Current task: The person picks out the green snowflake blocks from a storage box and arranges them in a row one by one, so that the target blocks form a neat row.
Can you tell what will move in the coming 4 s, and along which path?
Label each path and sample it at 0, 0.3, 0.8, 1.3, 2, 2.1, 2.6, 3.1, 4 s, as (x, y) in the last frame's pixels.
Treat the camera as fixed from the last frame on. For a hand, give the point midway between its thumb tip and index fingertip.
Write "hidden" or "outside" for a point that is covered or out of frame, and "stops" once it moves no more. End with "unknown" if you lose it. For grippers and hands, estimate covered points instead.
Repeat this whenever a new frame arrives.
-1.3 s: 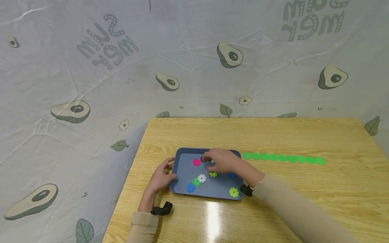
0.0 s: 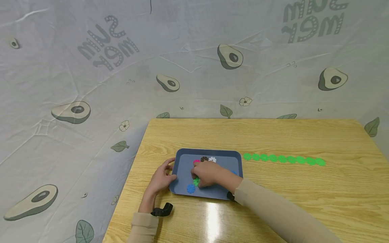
green snowflake block: (197, 182) (197, 182) (196, 181) (204, 170) (234, 154) (239, 152) (278, 149) (308, 153) (331, 161)
right hand: (202, 182) (202, 181) (200, 179) (208, 169) (239, 153) (244, 151) (282, 147) (313, 151) (339, 159)

